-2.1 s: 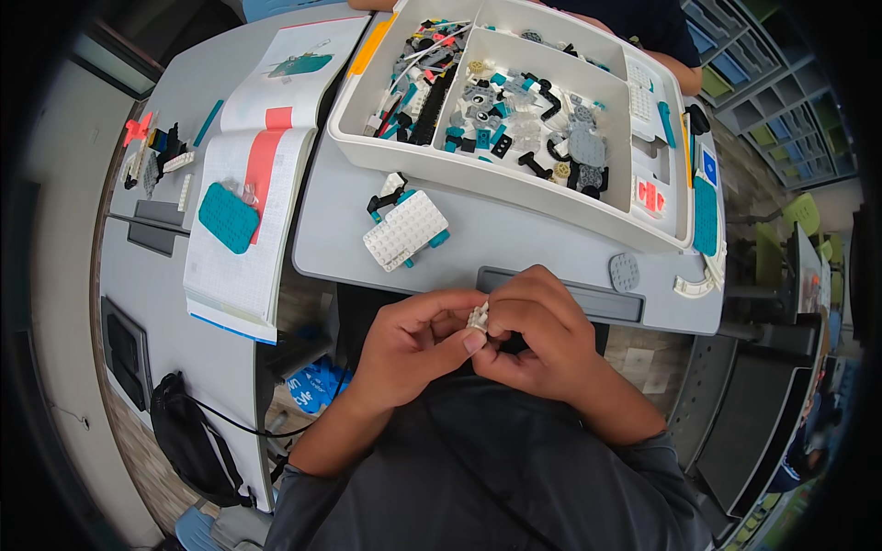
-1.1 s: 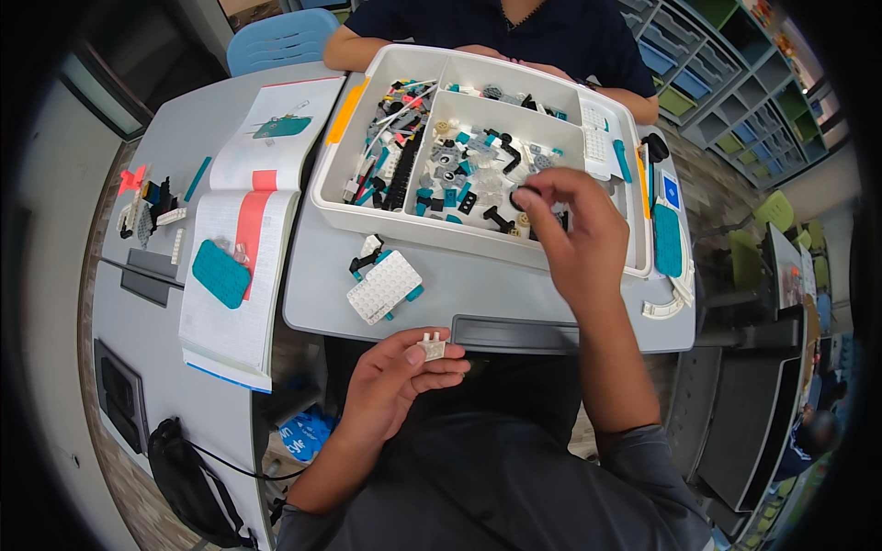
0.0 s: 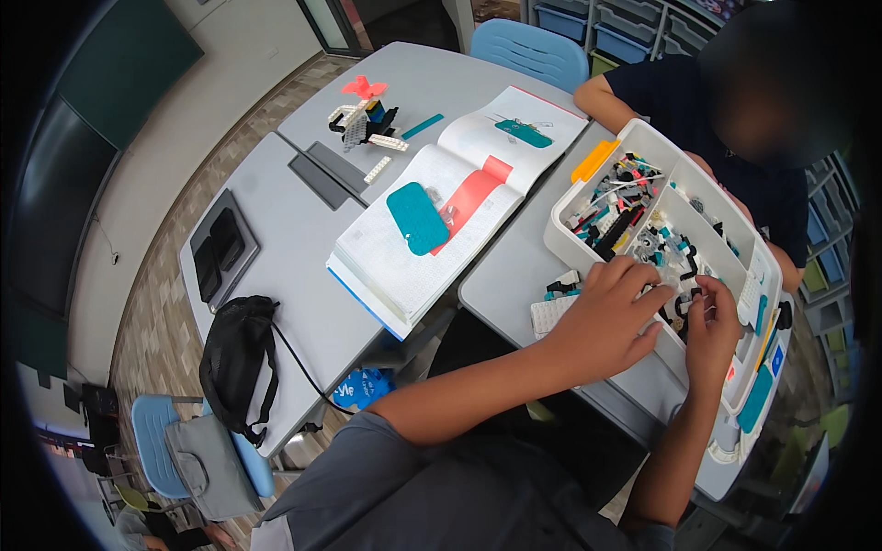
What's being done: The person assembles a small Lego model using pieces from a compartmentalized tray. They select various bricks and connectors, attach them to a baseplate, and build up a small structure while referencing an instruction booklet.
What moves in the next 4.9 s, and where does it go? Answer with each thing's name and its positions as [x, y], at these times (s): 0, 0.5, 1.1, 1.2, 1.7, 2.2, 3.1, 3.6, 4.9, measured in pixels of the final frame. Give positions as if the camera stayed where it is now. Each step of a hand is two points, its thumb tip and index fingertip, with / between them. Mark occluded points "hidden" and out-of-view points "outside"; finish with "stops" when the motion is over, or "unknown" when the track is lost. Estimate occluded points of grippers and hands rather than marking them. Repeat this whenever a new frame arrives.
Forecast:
white and teal Lego base assembly: [551, 315] [551, 315] [551, 315] [551, 315] [551, 315] [551, 315] [554, 318] [554, 318] [568, 380]
black Lego piece with red studs: [696, 292] [682, 305] [665, 319] [665, 319] [665, 319] hidden hidden hidden hidden
white Lego brick with holes: [568, 277] [568, 277] [568, 277] [568, 277] [568, 277] [568, 277] [563, 279] [551, 287] [577, 368]
long black Lego connector: [558, 288] [558, 288] [558, 288] [558, 288] [558, 288] [558, 288] [550, 289] [544, 306] [559, 379]
left hand: [652, 331]/[669, 293] [512, 325]/[518, 321] [367, 214]/[353, 238] [363, 210]/[357, 236] [378, 217]/[370, 232] [409, 228]/[399, 242] [539, 301]/[540, 285] [534, 326]/[537, 303] [545, 403]/[563, 372]
right hand: [698, 298]/[700, 279] [698, 375]/[699, 367] [579, 499]/[587, 501] [579, 502]/[587, 504] [575, 503]/[581, 505] [572, 500]/[574, 501] [576, 496]/[579, 500] [577, 497]/[580, 499] [553, 396]/[573, 360]

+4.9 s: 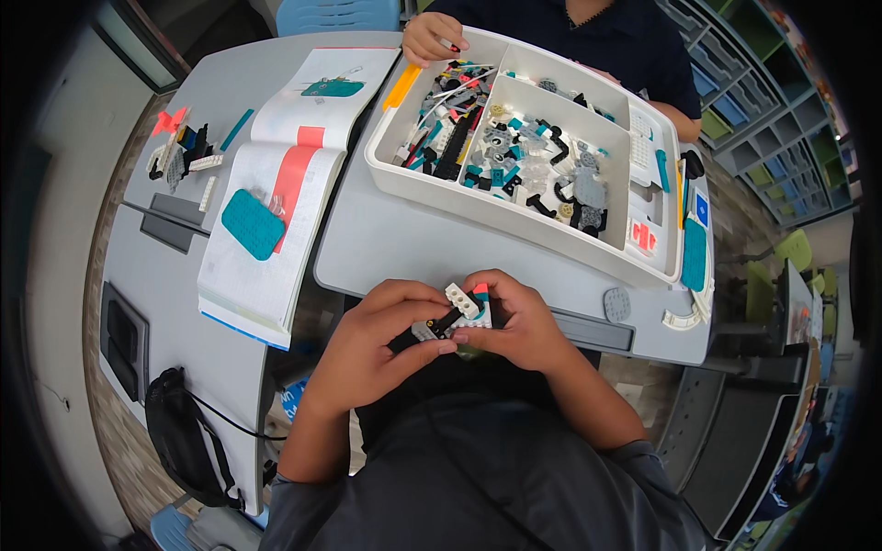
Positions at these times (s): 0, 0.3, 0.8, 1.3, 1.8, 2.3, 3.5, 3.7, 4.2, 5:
white and teal Lego base assembly: [462, 315] [464, 315] [454, 321] [462, 323] [465, 320] [457, 328] [460, 343] [454, 343] [461, 338] [465, 329]
small black Lego plate: hidden hidden hidden hidden [469, 314] [475, 321] [473, 318] [464, 317] [475, 315] [498, 316]
white Lego brick with holes: [462, 300] [469, 303] [473, 296] [470, 298] [464, 302] [466, 310] [462, 310] [454, 309] [465, 309] [483, 312]
left hand: [444, 352]/[445, 312] [449, 344]/[452, 309] [446, 335]/[449, 301] [446, 323]/[455, 293] [436, 322]/[443, 291] [436, 337]/[440, 302] [439, 351]/[437, 315] [434, 349]/[429, 314] [445, 350]/[437, 316] [470, 360]/[455, 323]
right hand: [455, 337]/[459, 291] [453, 333]/[460, 290] [452, 343]/[459, 291] [452, 348]/[466, 298] [458, 346]/[474, 303] [457, 351]/[466, 308] [460, 359]/[465, 313] [453, 359]/[460, 316] [455, 364]/[467, 318] [461, 348]/[476, 302]

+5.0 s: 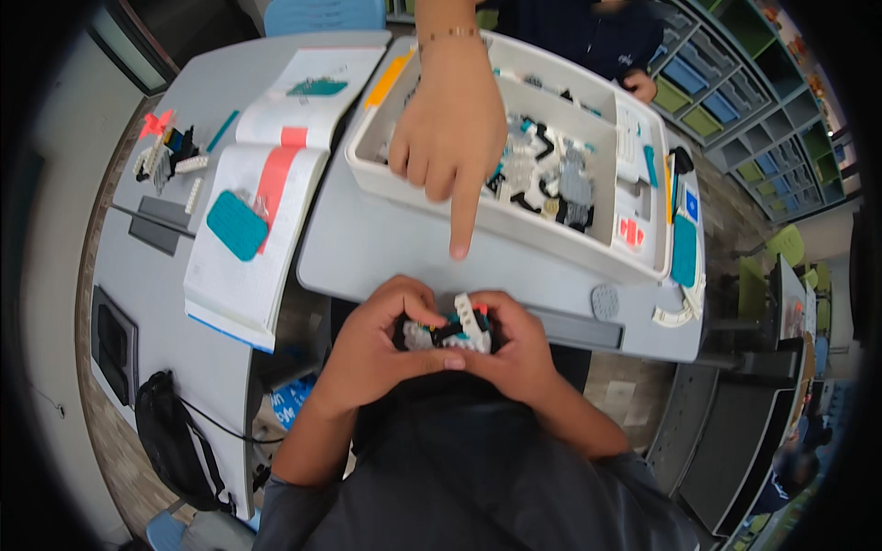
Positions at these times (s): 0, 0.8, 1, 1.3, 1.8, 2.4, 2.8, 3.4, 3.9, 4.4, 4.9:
white and teal Lego base assembly: [449, 335] [462, 334] [466, 333] [449, 330] [431, 302] [433, 273] [417, 279] [438, 267] [441, 269] [444, 257] [420, 275]
small black Lego plate: [482, 321] [494, 313] [481, 312] [471, 285] [474, 281] [495, 273] [552, 181] hidden hidden hidden hidden
white Lego brick with holes: [467, 317] [482, 306] [471, 305] [461, 281] [462, 276] [456, 264] [448, 270] [459, 264] [462, 264] [549, 174] hidden
long black Lego connector: [446, 331] [457, 315] [449, 313] [437, 295] [437, 288] [434, 274] [427, 278] hidden hidden hidden [436, 266]
left hand: [455, 366]/[438, 328] [452, 337]/[454, 304] [451, 327]/[455, 301] [445, 309]/[451, 288] [443, 301]/[443, 274] [438, 293]/[439, 262] [433, 295]/[425, 256] [443, 288]/[437, 267] [447, 290]/[440, 277] [443, 275]/[439, 260] [433, 285]/[422, 253]
right hand: [445, 353]/[460, 306] [453, 355]/[467, 304] [449, 352]/[471, 295] [448, 336]/[474, 268] [465, 302]/[470, 266] [481, 284]/[492, 263] [570, 196]/[566, 176] [451, 279]/[469, 263] [456, 279]/[476, 275] [550, 192]/[567, 180] [466, 270]/[453, 243]

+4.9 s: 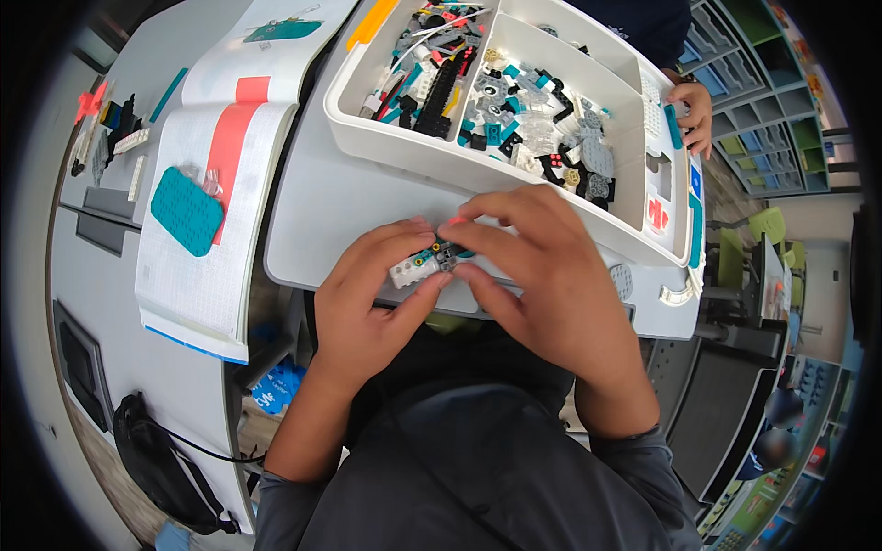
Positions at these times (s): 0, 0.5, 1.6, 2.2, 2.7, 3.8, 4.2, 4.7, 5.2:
white and teal Lego base assembly: [426, 262] [425, 262] [447, 264] [448, 251] stops
long black Lego connector: [449, 253] [450, 260] [485, 257] [533, 212] [493, 293] [468, 68] [450, 69] [554, 40] [608, 156]
short yellow Lego axle: hidden [446, 252] [493, 255] [528, 237] hidden [380, 327] [339, 316] [316, 316] [329, 290]
left hand: [441, 273]/[430, 236] [435, 263]/[432, 245] [465, 274]/[462, 241] [475, 268]/[455, 227] [464, 332]/[478, 307] [375, 332]/[369, 333] [333, 323]/[328, 325] [313, 319]/[311, 320] [331, 292]/[323, 287]
right hand: [488, 258]/[476, 226] [474, 269]/[461, 242] [501, 283]/[489, 239] [533, 260]/[526, 212] [493, 337]/[472, 302] [476, 83]/[497, 82] [447, 78]/[459, 70] [554, 62]/[566, 53] [608, 174]/[617, 166]

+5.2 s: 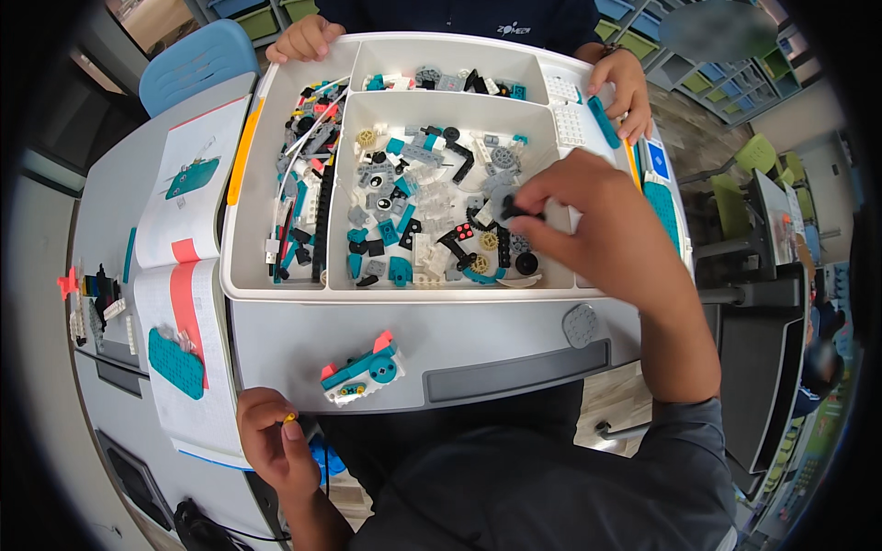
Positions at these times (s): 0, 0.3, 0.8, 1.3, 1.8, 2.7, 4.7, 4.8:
long black Lego connector: [514, 208] [464, 238] [346, 292] [458, 120] [440, 150] [410, 149] [372, 152] [372, 152]
short yellow Lego axle: [291, 417] [302, 416] [298, 431] [292, 440] [299, 433] hidden hidden hidden
left hand: [291, 420]/[287, 415] [304, 418]/[298, 413] [298, 436]/[291, 435] [292, 443]/[285, 442] [302, 436]/[294, 434] unknown
right hand: [519, 230]/[528, 214] [469, 250]/[489, 243] [347, 333]/[338, 313] [460, 126]/[471, 119] [440, 152]/[454, 149] [414, 155]/[423, 148] [350, 84]/[353, 69] [359, 116]/[363, 97]

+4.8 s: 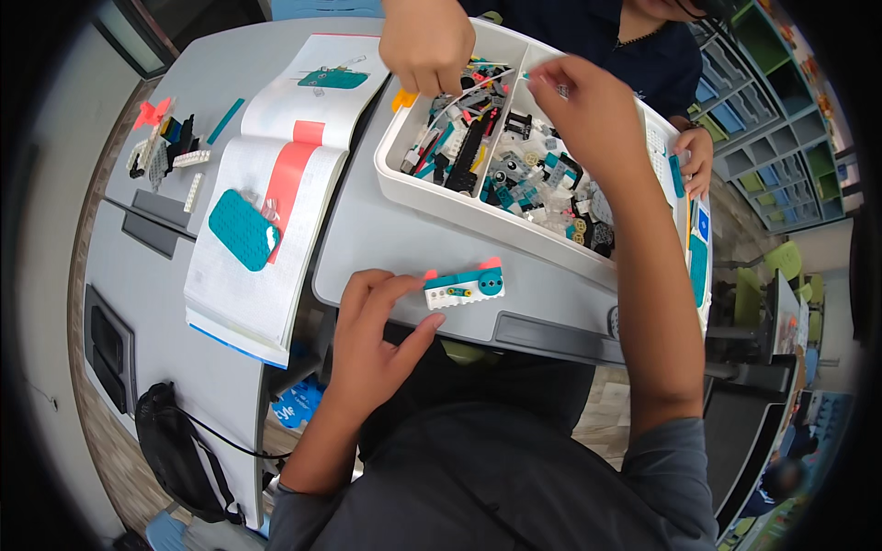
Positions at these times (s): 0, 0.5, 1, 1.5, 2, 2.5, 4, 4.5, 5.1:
white and teal Lego base assembly: [463, 285] [446, 285] [448, 283] [474, 265] stops
short yellow Lego axle: [459, 292] [458, 289] [457, 286] [462, 293] [450, 303] [366, 278] [556, 208] hidden hidden
small teal Lego connector: [458, 292] [456, 289] [454, 287] [472, 292] [458, 302] [376, 279] [358, 311] [404, 309] [449, 324]
left hand: [431, 321]/[420, 289] [452, 303]/[445, 276] [459, 294]/[452, 268] [467, 313]/[466, 277] [455, 316]/[454, 306] [380, 292]/[371, 294] [365, 323]/[360, 306] [407, 328]/[407, 298] [445, 340]/[448, 317]
right hand: [536, 90]/[538, 80] [481, 302]/[470, 279] [477, 296]/[467, 267] [488, 305]/[486, 283] [482, 318]/[479, 300] [505, 86]/[506, 79] [564, 218]/[569, 208] [526, 57]/[530, 44] [513, 354]/[510, 326]

